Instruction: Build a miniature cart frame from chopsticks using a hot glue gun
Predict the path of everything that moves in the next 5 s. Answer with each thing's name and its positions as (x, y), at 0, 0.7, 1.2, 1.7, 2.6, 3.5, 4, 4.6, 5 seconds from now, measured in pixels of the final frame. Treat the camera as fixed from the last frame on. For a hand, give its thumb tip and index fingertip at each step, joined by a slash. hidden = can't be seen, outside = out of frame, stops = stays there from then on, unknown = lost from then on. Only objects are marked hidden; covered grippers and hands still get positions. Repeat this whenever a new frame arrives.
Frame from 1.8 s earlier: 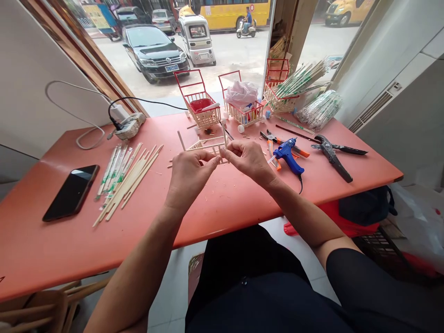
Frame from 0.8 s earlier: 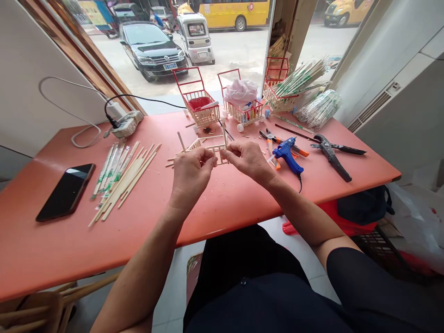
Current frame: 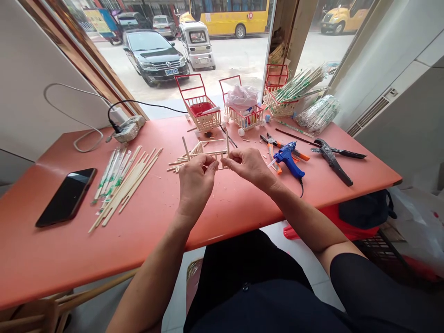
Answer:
short chopstick piece: hidden hidden hidden (216, 162) (214, 163) (219, 167) (226, 167) stops
left hand: (216, 163)/(216, 168) (216, 163)/(216, 168) (217, 163)/(218, 168) (207, 161)/(209, 160) (189, 157)/(190, 149) (212, 164)/(216, 158) (194, 164)/(200, 161) (205, 174)/(207, 160) (177, 172)/(180, 161)
right hand: (220, 159)/(237, 168) (220, 159)/(236, 167) (220, 159)/(235, 169) (219, 159)/(232, 169) (219, 159)/(233, 167) (225, 165)/(232, 170) (233, 165)/(234, 168) (242, 164)/(242, 167) (245, 166)/(249, 173)

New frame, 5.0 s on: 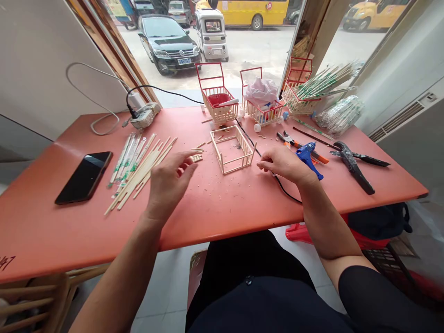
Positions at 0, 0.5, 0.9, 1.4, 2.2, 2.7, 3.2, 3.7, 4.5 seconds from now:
short chopstick piece: (243, 162) (243, 162) (243, 162) (243, 162) (236, 148) (241, 153) (241, 153) (232, 146) (234, 163)
left hand: (195, 163)/(197, 153) (177, 160)/(180, 158) (195, 153)/(198, 150) (222, 169)/(222, 159) (215, 150)/(213, 152) (221, 154)/(215, 162) (221, 155)/(215, 162) (209, 147)/(207, 148) (214, 163)/(209, 170)
right hand: (260, 164)/(263, 172) (260, 162)/(260, 164) (256, 161)/(256, 159) (257, 159)/(255, 160) (242, 151)/(244, 153) (239, 148)/(247, 157) (241, 148)/(246, 156) (276, 118)/(267, 134) (249, 157)/(247, 135)

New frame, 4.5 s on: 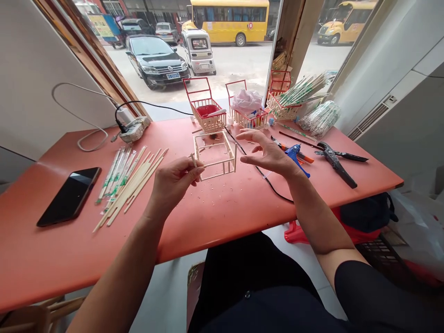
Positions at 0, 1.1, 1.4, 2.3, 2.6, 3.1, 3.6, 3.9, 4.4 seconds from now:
chopstick cart frame: (215, 154) (223, 162) stops
short chopstick piece: hidden hidden hidden (175, 163) (173, 159) (211, 194) (207, 194) (212, 195) (116, 192)
short chopstick piece: (224, 167) (232, 175) stops
left hand: (204, 169)/(200, 176) (216, 179)/(210, 183) (174, 176)/(169, 154) (172, 164)/(174, 163) (175, 165)/(174, 165) (216, 195)/(210, 195) (209, 197)/(207, 198) (218, 201)/(208, 201) (137, 181)/(144, 193)
right hand: (237, 160)/(234, 140) (264, 125)/(247, 120) (275, 122)/(253, 115) (268, 119)/(252, 121) (267, 117)/(257, 123) (253, 131)/(243, 138) (211, 202)/(215, 198) (211, 201)/(207, 200) (216, 204)/(219, 210)

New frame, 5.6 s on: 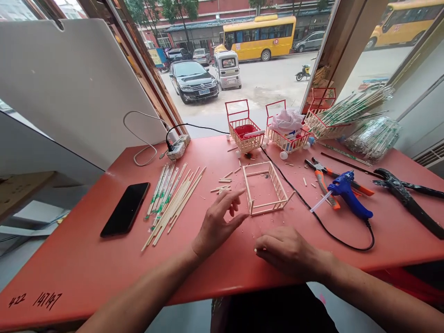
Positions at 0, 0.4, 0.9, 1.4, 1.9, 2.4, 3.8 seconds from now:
chopstick cart frame: (265, 188) (265, 188) (265, 188) (269, 181) (272, 181) (273, 181) (259, 178)
short chopstick piece: (252, 206) (252, 206) (260, 216) hidden hidden hidden (269, 221)
short chopstick piece: (275, 206) (275, 206) hidden hidden hidden hidden (271, 189)
left hand: (247, 209)/(248, 189) (245, 208)/(247, 193) (253, 208)/(253, 209) (263, 183)/(257, 197) (270, 186)/(264, 200) (269, 188)/(263, 200) (245, 184)/(245, 189)
right hand: (258, 249)/(259, 256) (257, 241)/(258, 245) (267, 221)/(266, 224) (271, 188)/(276, 198) (264, 189)/(268, 196) (262, 190)/(267, 197) (279, 187)/(281, 189)

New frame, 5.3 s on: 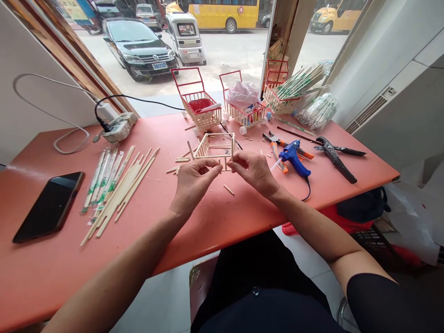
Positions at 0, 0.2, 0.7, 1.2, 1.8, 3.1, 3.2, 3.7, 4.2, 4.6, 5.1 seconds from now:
left hand: (222, 167)/(221, 170) (215, 165)/(215, 169) (217, 172)/(220, 178) stops
right hand: (222, 159)/(232, 169) (228, 162)/(235, 169) (232, 170)/(235, 174) (236, 164)/(232, 158) (230, 167)/(229, 166) (229, 167)/(228, 169) stops

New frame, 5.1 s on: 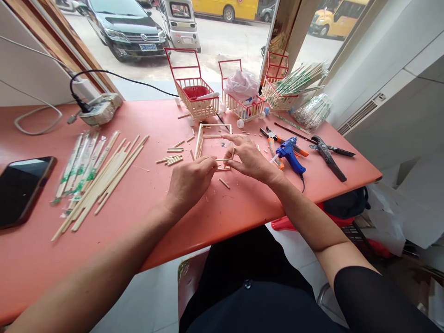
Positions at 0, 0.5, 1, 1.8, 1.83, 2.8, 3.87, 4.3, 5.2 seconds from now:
short chopstick piece: hidden hidden hidden (213, 155) (213, 155) (214, 166) (221, 172) (218, 174) (217, 171)
left hand: (211, 165)/(213, 172) (211, 165)/(213, 170) (212, 165)/(214, 168) (215, 159)/(215, 163) (216, 158)/(214, 162) (222, 167)/(213, 167) (229, 179)/(221, 180) (226, 177)/(219, 177) (225, 177)/(216, 176)
right hand: (224, 162)/(225, 164) (223, 161)/(225, 156) (223, 157)/(227, 160) (232, 149)/(234, 139) (237, 145)/(238, 136) unknown

